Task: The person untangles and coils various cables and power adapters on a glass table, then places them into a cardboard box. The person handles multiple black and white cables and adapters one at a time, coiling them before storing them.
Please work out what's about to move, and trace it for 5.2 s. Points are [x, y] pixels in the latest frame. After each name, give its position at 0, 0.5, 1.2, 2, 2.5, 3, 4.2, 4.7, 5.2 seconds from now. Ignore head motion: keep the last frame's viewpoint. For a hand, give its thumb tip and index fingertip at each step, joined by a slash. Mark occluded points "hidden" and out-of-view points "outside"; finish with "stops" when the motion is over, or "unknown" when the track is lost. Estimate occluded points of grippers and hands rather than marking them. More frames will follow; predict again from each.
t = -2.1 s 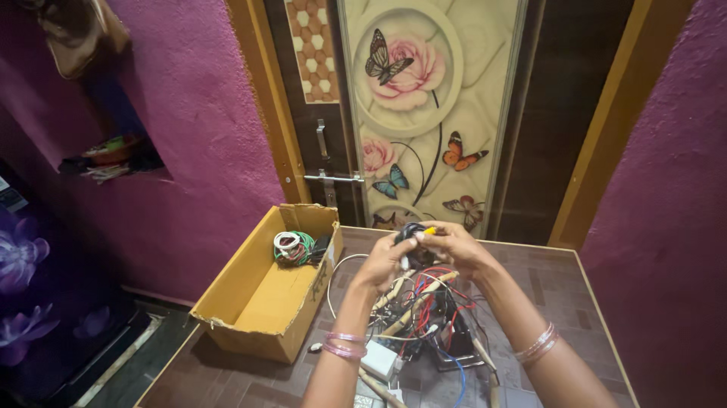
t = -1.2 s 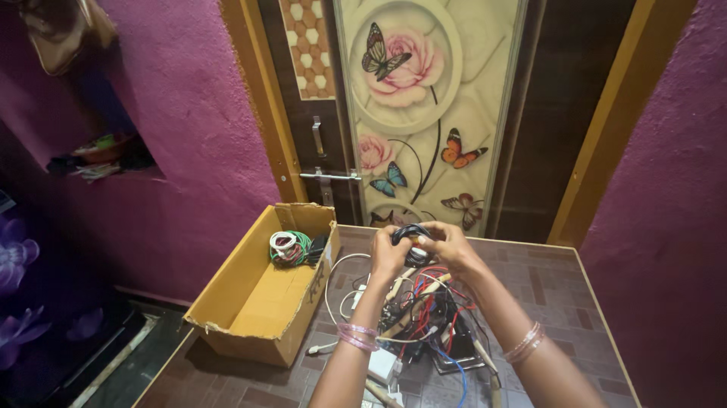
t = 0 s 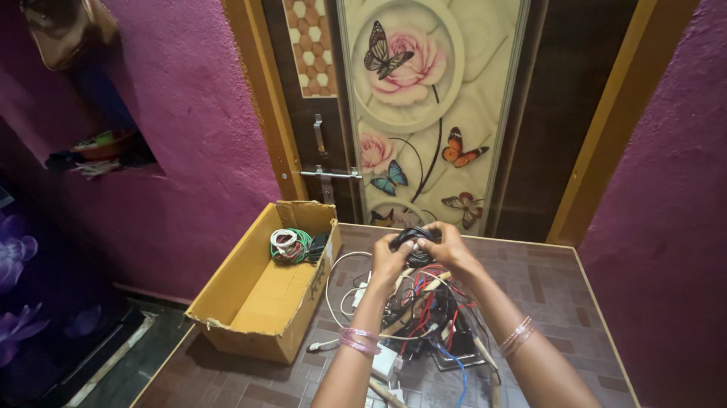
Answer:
coiled black cable with yellow plug: [415, 246] [414, 248] [414, 248] [411, 250] [405, 253] [371, 259] [304, 234] [299, 227] [315, 240]
left hand: [412, 243]/[409, 238] [412, 245]/[411, 242] [413, 251]/[409, 244] [409, 250]/[408, 248] [401, 252]/[405, 248] [368, 257]/[366, 254] [297, 228]/[293, 228] [295, 225]/[289, 224] [310, 232]/[304, 234]
right hand: [417, 241]/[421, 232] [415, 245]/[417, 235] [422, 251]/[423, 237] [416, 255]/[413, 246] [418, 250]/[411, 251] [379, 257]/[380, 252] [313, 229]/[313, 235] [324, 236]/[327, 233] [326, 240]/[325, 238]

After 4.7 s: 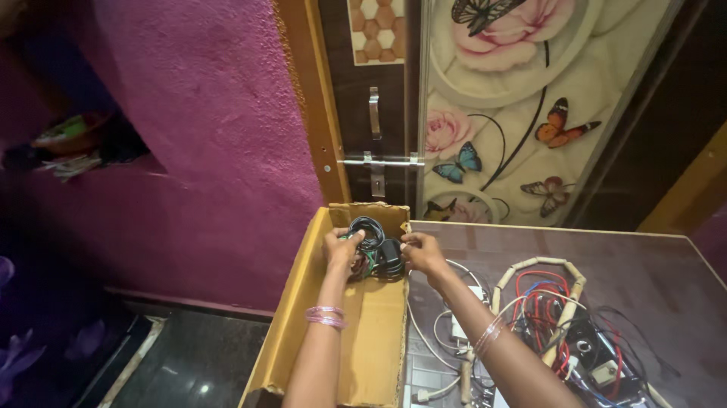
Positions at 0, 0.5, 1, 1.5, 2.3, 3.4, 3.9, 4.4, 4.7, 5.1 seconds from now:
coiled black cable with yellow plug: [366, 235] [384, 248] [386, 253] stops
left hand: [363, 233]/[351, 232] [379, 240]/[369, 240] [378, 236]/[372, 235] [386, 264]/[391, 239] [381, 261]/[380, 233] [424, 245]/[424, 239] [503, 300]/[493, 292] [573, 352]/[561, 334] [548, 310]/[539, 303] [527, 307]/[517, 306]
right hand: [402, 246]/[402, 240] [404, 251]/[401, 248] [398, 261]/[396, 254] [406, 264]/[402, 259] [421, 265]/[419, 261] [517, 250]/[512, 244] [569, 279]/[562, 272] [579, 319]/[574, 307] [579, 315]/[573, 301] [585, 307]/[579, 305]

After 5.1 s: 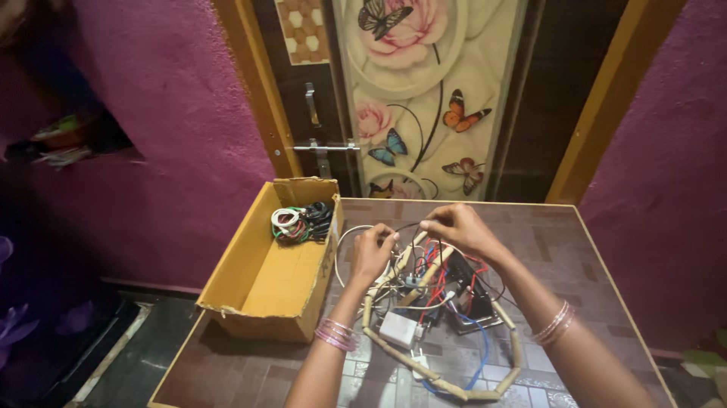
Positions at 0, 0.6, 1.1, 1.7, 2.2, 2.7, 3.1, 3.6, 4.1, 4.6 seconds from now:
black power adapter with thin cord: [416, 275] [398, 281] [407, 272] [410, 273] [407, 277] [411, 272] [407, 282] [407, 281] [406, 279] [413, 269]
left hand: [396, 235]/[393, 237] [380, 232]/[381, 236] [398, 237]/[403, 246] [412, 196]/[416, 204] [395, 204]/[397, 221] [382, 243]/[386, 251] [406, 263]/[401, 259] [438, 274]/[436, 286] [423, 143]/[432, 156] [360, 169]/[377, 175]
right hand: [423, 226]/[427, 229] [392, 232]/[390, 225] [450, 155]/[445, 160] [448, 195]/[444, 162] [503, 118]/[494, 125] [586, 126]/[574, 133] [600, 98]/[586, 105] [610, 110]/[596, 121] [425, 219]/[416, 219] [419, 215]/[417, 226]

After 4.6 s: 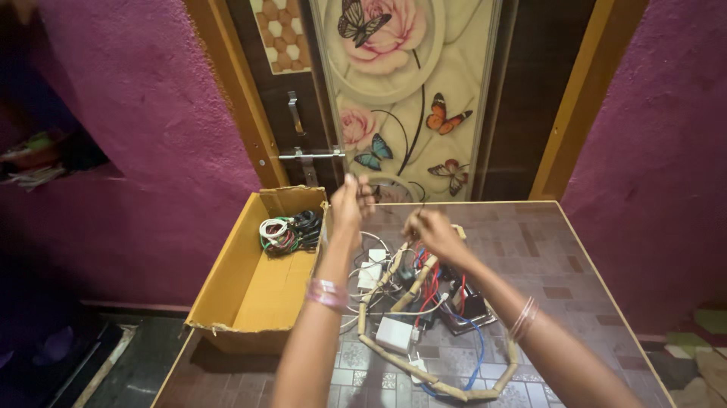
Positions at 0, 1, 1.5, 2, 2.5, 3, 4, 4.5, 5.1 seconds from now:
black power adapter with thin cord: [407, 273] [408, 234] [388, 240] [391, 247] [375, 233] [366, 220] [401, 252] [395, 248] [391, 243]
left hand: [349, 176]/[367, 180] [416, 244]/[412, 230] [398, 238]/[389, 231] [400, 262]/[398, 239] [384, 231]/[385, 220] [348, 203]/[362, 207] [407, 243]/[407, 238] [402, 244]/[398, 237] [382, 227]/[396, 226]
right hand: [410, 219]/[409, 229] [442, 152]/[432, 159] [409, 186]/[414, 171] [392, 210]/[385, 193] [411, 218]/[408, 230] [399, 258]/[396, 269] [410, 215]/[421, 212] [395, 221]/[405, 219] [401, 226]/[405, 224]

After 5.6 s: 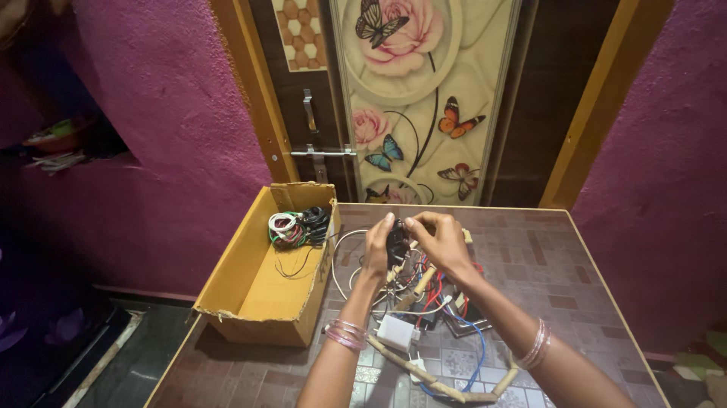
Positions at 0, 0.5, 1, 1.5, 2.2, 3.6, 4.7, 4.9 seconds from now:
black power adapter with thin cord: [396, 241] [387, 233] [392, 234] [416, 247] [406, 245] [366, 217] [414, 251] [417, 259]
left hand: [388, 217]/[403, 228] [372, 210]/[390, 217] [380, 206]/[398, 211] [397, 215]/[418, 227] [391, 216]/[411, 228] [349, 197]/[365, 202] [412, 224]/[420, 237] [420, 235]/[422, 238]
right hand: [409, 221]/[409, 226] [405, 236]/[404, 241] [405, 263]/[401, 274] [412, 274]/[406, 277] [408, 267]/[407, 272] [401, 263]/[395, 278] [420, 241]/[419, 244] [424, 233]/[428, 236]

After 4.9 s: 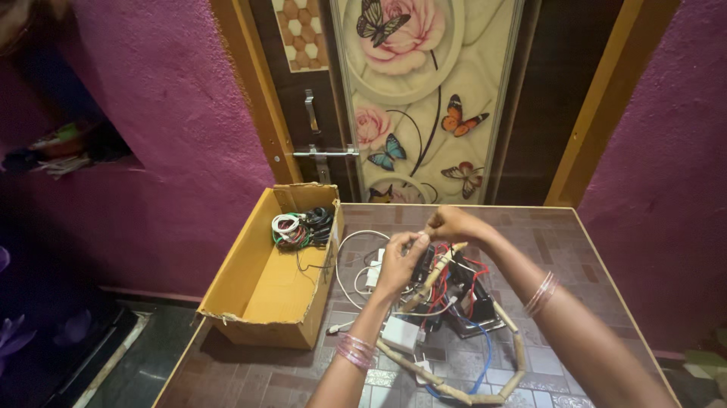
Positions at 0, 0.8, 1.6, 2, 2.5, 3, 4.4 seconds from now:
black power adapter with thin cord: [421, 261] [369, 222] [410, 246] [403, 239] [392, 227] [389, 222] [390, 216]
left hand: [424, 236]/[426, 240] [349, 200]/[363, 204] [407, 221]/[416, 232] [402, 218]/[401, 220] [387, 207]/[393, 211] [373, 200]/[388, 206] [377, 194]/[388, 195]
right hand: [428, 234]/[432, 237] [406, 273]/[398, 285] [424, 218]/[428, 217] [412, 207]/[416, 213] [402, 238]/[404, 241] [414, 268]/[413, 276] [397, 209]/[399, 204]

